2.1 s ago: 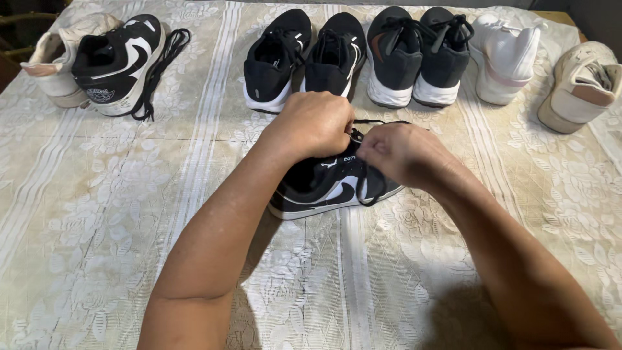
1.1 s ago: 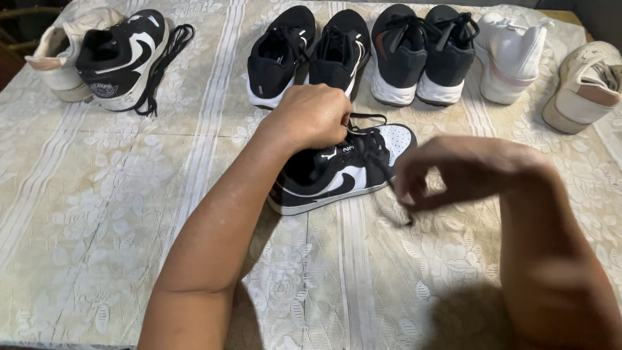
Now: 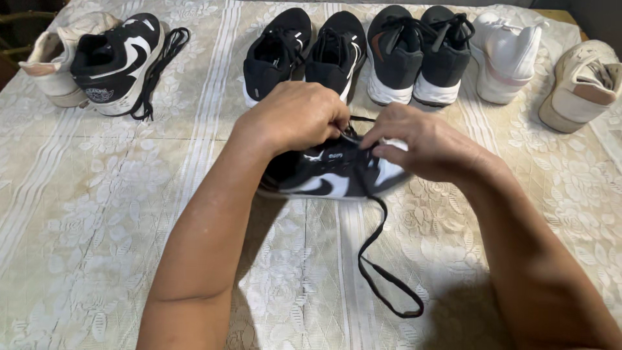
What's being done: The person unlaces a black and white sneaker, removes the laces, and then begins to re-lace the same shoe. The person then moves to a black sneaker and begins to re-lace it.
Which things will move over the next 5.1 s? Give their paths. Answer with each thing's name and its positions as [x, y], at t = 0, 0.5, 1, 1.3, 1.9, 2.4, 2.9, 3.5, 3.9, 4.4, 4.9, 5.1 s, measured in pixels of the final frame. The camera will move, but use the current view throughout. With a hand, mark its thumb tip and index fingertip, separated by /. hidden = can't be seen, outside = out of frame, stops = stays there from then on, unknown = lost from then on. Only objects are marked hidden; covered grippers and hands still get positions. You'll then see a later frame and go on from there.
black and white low-top sneaker: [332, 168] [339, 171] [342, 169] [342, 170] [343, 168] [341, 171] [341, 171] [340, 170] [341, 169] [345, 155] stops
black shoelace: [374, 209] [357, 209] [352, 199] [361, 179] [359, 191] [355, 169] [380, 146] [371, 157] [386, 144] [383, 136] [392, 134] [397, 137]
left hand: [334, 135]/[337, 131] [341, 156]/[341, 148] [331, 160]/[344, 159] [325, 166]/[336, 165] [327, 161]/[338, 166] [324, 164]/[335, 167] [327, 168]/[336, 166] [353, 159]/[341, 152] [361, 155]/[359, 153] [367, 158]/[363, 156] [380, 153]/[381, 144] [390, 150]/[389, 137]
right hand: [373, 156]/[362, 146] [360, 162]/[363, 157] [371, 169]/[364, 152] [383, 129]/[383, 125] [363, 147]/[365, 145] [370, 158]/[366, 146] [469, 68]/[468, 68] [377, 166]/[376, 151] [375, 162]/[376, 147] [384, 138]/[385, 125] [386, 142]/[383, 130] [384, 146]/[382, 129]

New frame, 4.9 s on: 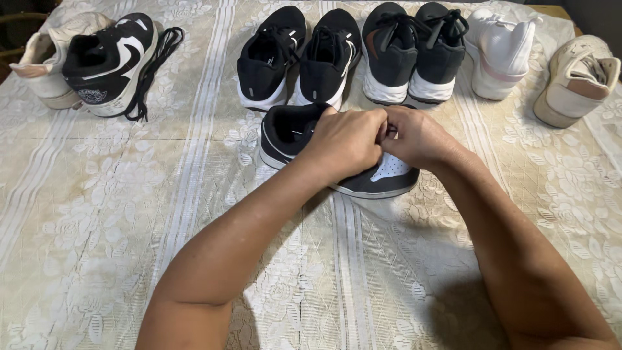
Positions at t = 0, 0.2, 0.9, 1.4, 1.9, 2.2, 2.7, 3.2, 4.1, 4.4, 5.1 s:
black shoelace: [388, 132] [393, 135] [378, 120] [385, 137] [363, 114] [353, 109] [374, 182] [393, 193] [381, 152] [380, 150] [380, 170]
left hand: [375, 151]/[377, 142] [385, 148]/[384, 135] [385, 138]/[391, 96] [407, 113]/[418, 67] [305, 1]/outside [303, 25]/[303, 15] outside outside/[427, 338] [359, 155]/[356, 136] [351, 158]/[355, 147] [355, 159]/[354, 146]
right hand: [382, 140]/[379, 128] [380, 144]/[377, 127] [375, 131]/[378, 122] [384, 131]/[381, 134] [372, 126]/[372, 113] [370, 126]/[365, 111] [371, 130]/[367, 120] [371, 130]/[368, 118] [426, 110]/[419, 103] [479, 60]/[486, 32] [384, 148]/[382, 145]

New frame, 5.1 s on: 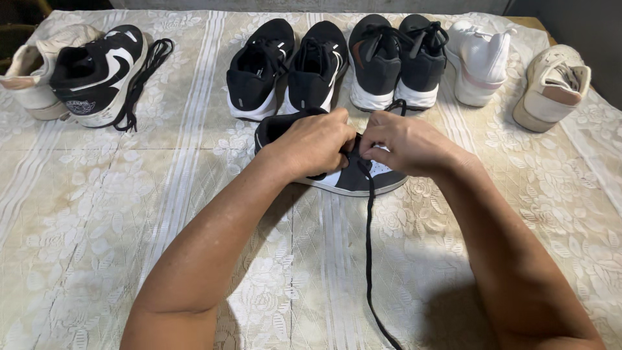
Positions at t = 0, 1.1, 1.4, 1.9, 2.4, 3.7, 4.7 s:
black shoelace: [367, 175] [359, 156] [353, 165] [362, 155] [394, 132] [394, 119] [406, 126]
left hand: [343, 165]/[342, 153] [340, 167]/[338, 156] [339, 166]/[341, 155] [338, 164]/[339, 157] [337, 163]/[337, 156] [352, 137]/[351, 142] [349, 135]/[345, 136]
right hand: [371, 153]/[369, 151] [397, 117]/[402, 105] [372, 152]/[373, 150] [375, 137]/[378, 125] [430, 100]/[424, 104] [372, 149]/[381, 149] [359, 154]/[367, 150]

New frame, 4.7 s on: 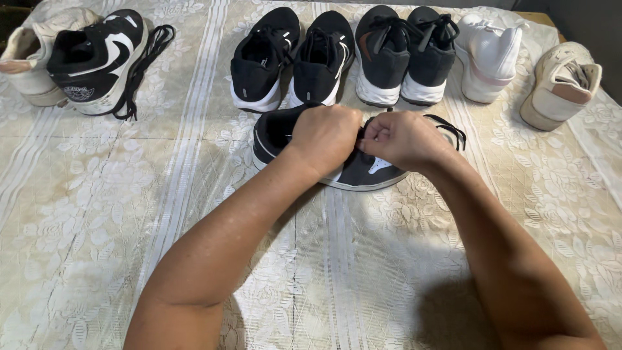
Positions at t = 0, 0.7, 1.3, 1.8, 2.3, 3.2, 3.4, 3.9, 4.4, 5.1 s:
black shoelace: [413, 122] [368, 154] [369, 166] [366, 168] [370, 183] [369, 186] [372, 182] [400, 140] [393, 142] [383, 144]
right hand: [365, 149]/[372, 145] [371, 146]/[376, 152] [367, 153]/[364, 152] [361, 144]/[377, 146] [362, 168]/[357, 171] [372, 151]/[387, 149] [373, 155]/[382, 151] [450, 123]/[463, 129] unknown

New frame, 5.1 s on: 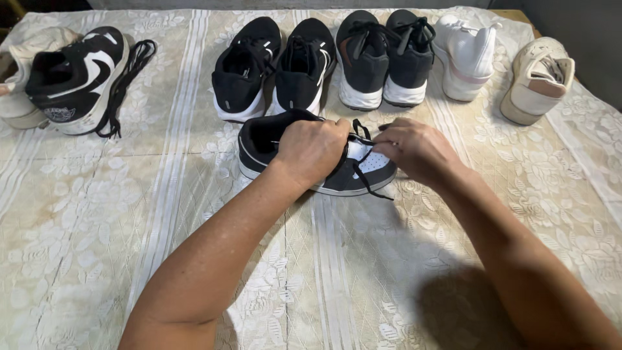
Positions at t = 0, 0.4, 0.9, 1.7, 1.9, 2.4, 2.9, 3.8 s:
black and white low-top sneaker: [318, 156] [317, 156] [320, 158] [314, 159] [290, 159] [137, 59] [166, 71] [133, 81]
black shoelace: [367, 148] [448, 116] [410, 115] stops
left hand: [337, 135]/[335, 137] [337, 135]/[336, 138] [303, 126]/[311, 114] [254, 173]/[261, 165] [255, 192]/[252, 177] [147, 75]/[119, 61] [191, 88]/[171, 77] [153, 103]/[131, 90]
right hand: [378, 152]/[378, 142] [472, 94]/[471, 97] [390, 140]/[395, 138] [382, 140]/[385, 137] [383, 138]/[389, 135] [380, 139]/[384, 136] stops

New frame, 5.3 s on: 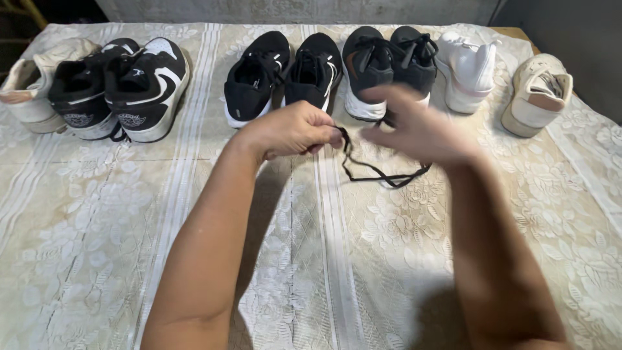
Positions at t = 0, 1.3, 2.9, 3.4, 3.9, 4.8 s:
black shoelace: [381, 175] [370, 184] [453, 116] [444, 90] [432, 86] [349, 150]
left hand: [340, 136]/[335, 149] [328, 103]/[333, 101] [279, 104]/[278, 111] [248, 61]/[247, 66] [200, 11]/[209, 25] [361, 97]/[353, 96]
right hand: [367, 134]/[372, 96] [345, 135]/[345, 118] unknown

